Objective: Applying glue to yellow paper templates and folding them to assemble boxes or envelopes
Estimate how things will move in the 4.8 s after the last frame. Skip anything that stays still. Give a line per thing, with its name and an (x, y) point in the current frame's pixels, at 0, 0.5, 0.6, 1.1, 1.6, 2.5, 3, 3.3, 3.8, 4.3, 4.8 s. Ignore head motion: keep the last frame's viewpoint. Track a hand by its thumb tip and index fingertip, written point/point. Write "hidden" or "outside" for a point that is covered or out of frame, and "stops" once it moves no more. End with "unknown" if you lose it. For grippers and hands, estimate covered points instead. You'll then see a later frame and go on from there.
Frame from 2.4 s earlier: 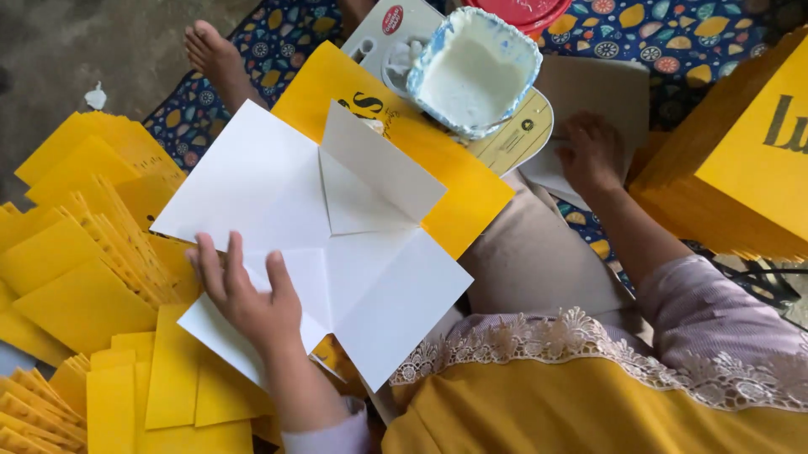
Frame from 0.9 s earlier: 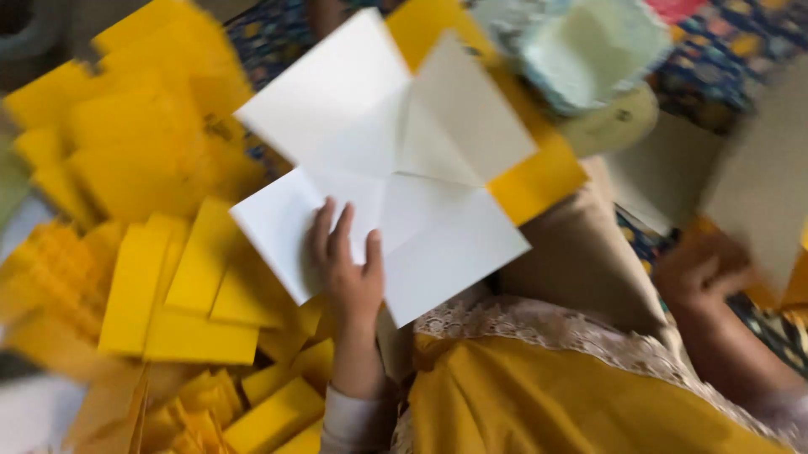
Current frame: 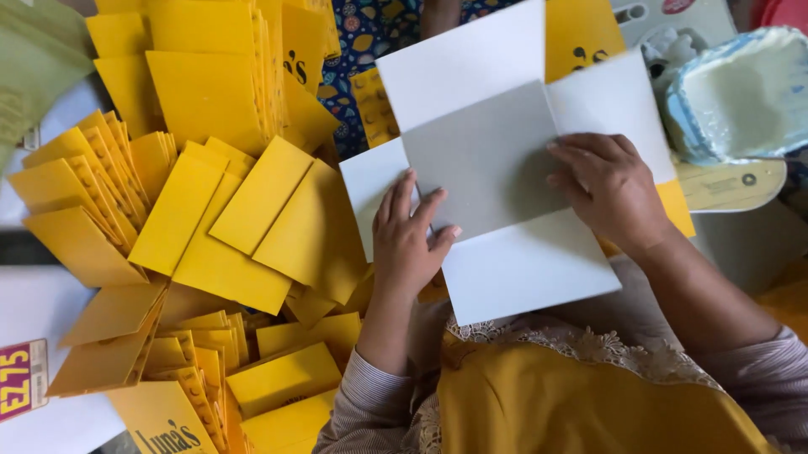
yellow and white paper bag template: (486, 160) (489, 165) (489, 165) (489, 167) (489, 164) (496, 170) (499, 168) (496, 169) (502, 172) stops
gray cardboard insert: (486, 160) (489, 165) (489, 165) (489, 167) (489, 164) (496, 170) (499, 168) (496, 169) (502, 172) stops
thin glue applicator stick: hidden hidden (759, 158) (759, 158) (759, 158) (759, 158) (759, 158) (759, 158) (759, 158) (782, 158) (795, 122)
left hand: (458, 229)/(443, 190) (461, 227)/(445, 195) (456, 225)/(444, 195) (448, 224)/(445, 198) (444, 223)/(445, 193) (531, 229)/(520, 196) stops
right hand: (557, 178)/(553, 150) (559, 186)/(563, 141) (559, 184)/(564, 137) (561, 183)/(565, 139) (560, 183)/(565, 137) (559, 184)/(563, 146) (559, 181)/(566, 157) (557, 183)/(564, 153) (732, 188)/(758, 186) (789, 144)/outside outside

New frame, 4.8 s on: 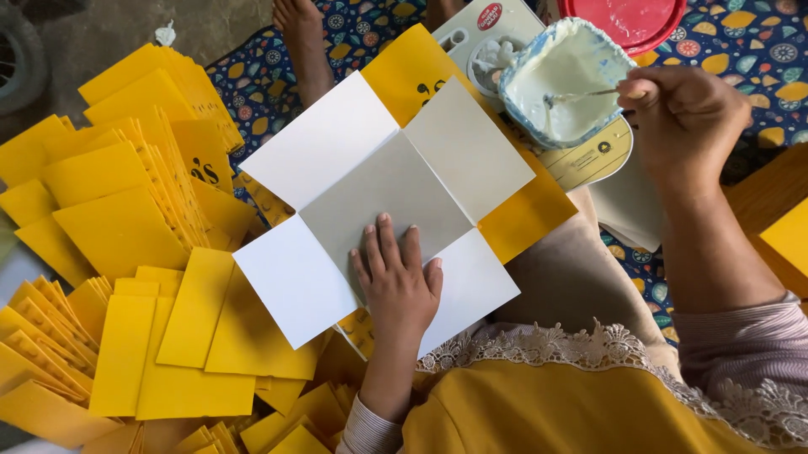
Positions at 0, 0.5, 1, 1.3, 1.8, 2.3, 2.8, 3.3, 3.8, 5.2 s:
thin glue applicator stick: (596, 93) (590, 87) (584, 80) (596, 67) (597, 67) (586, 101) (591, 97) (604, 93) (469, 199) (429, 195)
left hand: (435, 257)/(411, 227) (436, 256)/(411, 228) (435, 256)/(410, 227) (435, 255)/(410, 225) (435, 254)/(409, 225) (426, 239)/(401, 227) (427, 240)/(405, 223) (435, 243)/(406, 210) (420, 239)/(401, 213) (418, 247)/(382, 200)
right hand: (625, 74)/(635, 78) (784, 23)/(743, 32) (606, 63)/(608, 58) (658, 36)/(660, 50) (693, 50)/(668, 61) (649, 67)/(652, 74) (679, 69)/(663, 86) (666, 81)/(699, 77) (482, 194)/(481, 197) (428, 177)/(424, 178)

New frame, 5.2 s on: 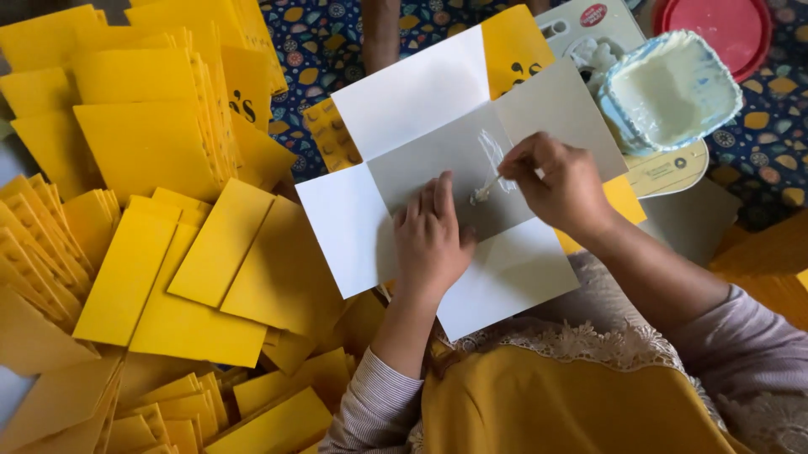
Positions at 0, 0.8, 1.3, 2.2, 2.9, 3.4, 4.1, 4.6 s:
thin glue applicator stick: (497, 179) (512, 180) (482, 142) (390, 157) (469, 171) (431, 177) (482, 145) (502, 198)
left hand: (467, 230)/(448, 173) (463, 232)/(439, 165) (452, 226)/(439, 166) (459, 226)/(447, 197) (416, 217)/(425, 202) (408, 223)/(408, 210) (405, 221)/(406, 214) (405, 224)/(389, 189)
right hand: (509, 159)/(508, 159) (539, 153)/(535, 159) (495, 115)/(499, 107) (397, 138)/(399, 130) (491, 142)/(497, 148) (440, 152)/(440, 158) (501, 135)/(506, 139) (524, 172)/(530, 174)

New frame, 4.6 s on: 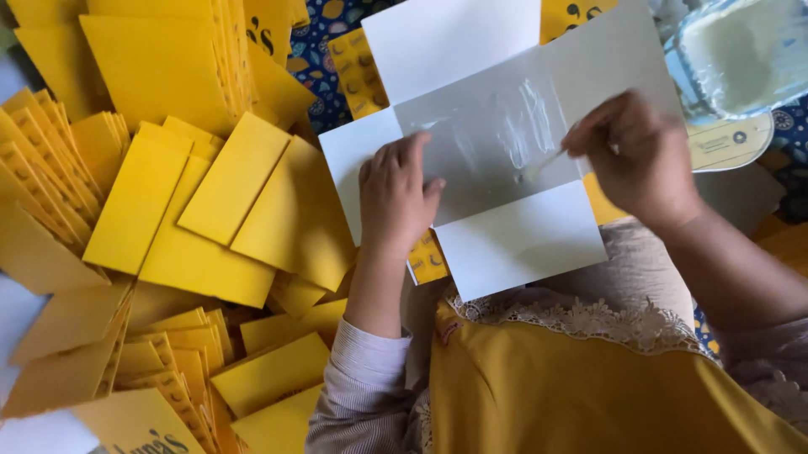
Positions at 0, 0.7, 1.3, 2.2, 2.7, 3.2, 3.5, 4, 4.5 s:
yellow and white paper bag template: (486, 139) (490, 136) (491, 137) (489, 142) (497, 145) (498, 145) (496, 145) (491, 145) (508, 142)
thin glue applicator stick: (550, 159) (505, 190) (465, 181) (553, 96) outside outside outside outside (616, 82)
left hand: (436, 180)/(424, 139) (426, 188)/(411, 115) (427, 192)/(413, 114) (422, 180)/(429, 125) (432, 193)/(437, 137) (434, 197)/(437, 141) (432, 197)/(435, 144) (428, 195)/(431, 141) (432, 193)/(435, 149)
right hand: (580, 132)/(589, 134) (511, 178)/(510, 184) (475, 154)/(472, 167) (574, 100)/(582, 108) outside (802, 156)/outside outside outside (691, 85)/(687, 70)

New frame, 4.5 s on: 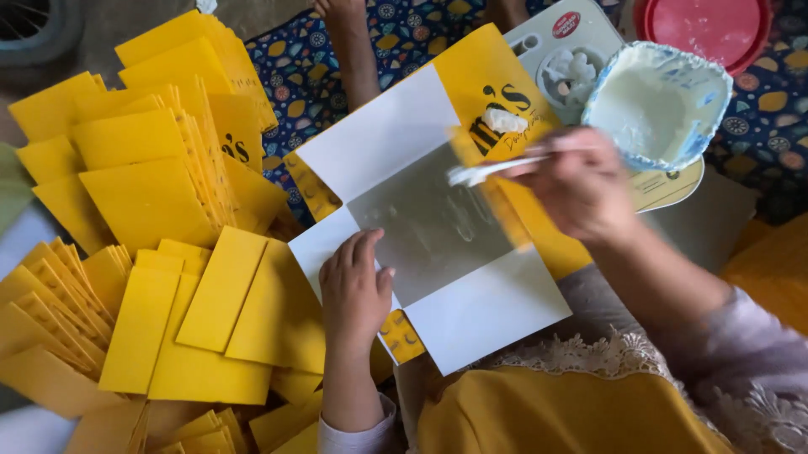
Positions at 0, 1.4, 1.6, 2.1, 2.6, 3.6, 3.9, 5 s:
gray cardboard insert: (436, 224) hidden hidden hidden (399, 242) hidden hidden hidden
thin glue applicator stick: (508, 165) (462, 164) (445, 163) (444, 165) (441, 170) (449, 159) (448, 159) (664, 111)
left hand: (387, 273)/(381, 235) (442, 240)/(407, 195) (413, 235)/(394, 197) (441, 293)/(412, 250) (392, 310)/(358, 285) (418, 293)/(408, 266) (430, 233)/(413, 197) (461, 209)/(429, 184)
right hand: (568, 160)/(561, 149) (486, 132)/(475, 126) (470, 137)/(463, 135) (470, 137)/(461, 138) (469, 141)/(458, 141) (476, 131)/(466, 132) (477, 132)/(465, 133) (687, 111)/(681, 109)

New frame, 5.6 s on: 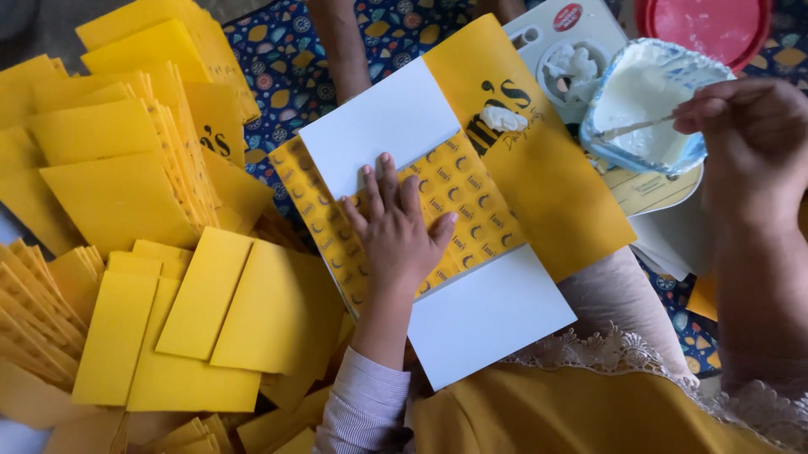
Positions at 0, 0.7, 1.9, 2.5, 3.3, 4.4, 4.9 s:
yellow and white paper bag template: (432, 216) (420, 220) (419, 222) (425, 221) (420, 220) (416, 219) (404, 224)
thin glue applicator stick: (644, 125) (449, 132) (307, 129) (320, 205) (444, 135) (362, 58) (419, 162)
left hand: (450, 208)/(413, 179) (445, 209)/(409, 170) (440, 215)/(399, 175) (442, 214)/(408, 181) (442, 211)/(405, 172) (441, 213)/(406, 179) (414, 243)/(406, 221)
right hand: (702, 102)/(707, 100) (474, 127)/(462, 133) (316, 119)/(312, 120) (331, 198)/(329, 201) (472, 122)/(464, 126) (391, 25)/(387, 28) (405, 128)/(398, 137)

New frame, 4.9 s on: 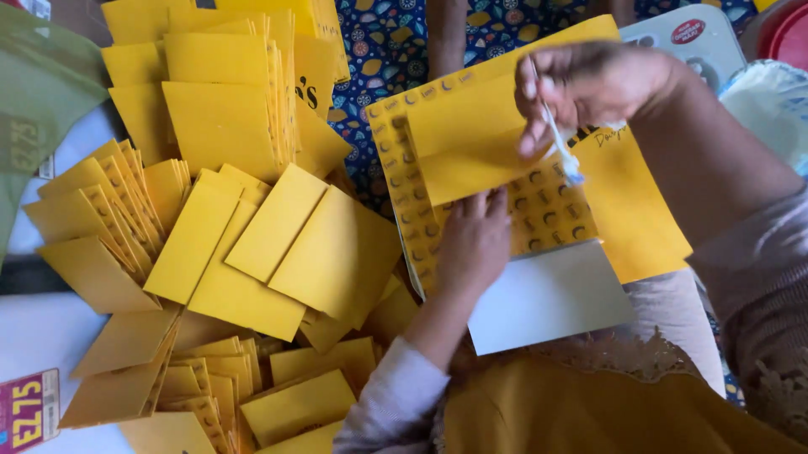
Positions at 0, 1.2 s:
thin glue applicator stick: (553, 126) (561, 86)
left hand: (504, 213)/(500, 191) (533, 188)/(512, 118)
right hand: (551, 89)/(540, 97) (586, 74)/(588, 71)

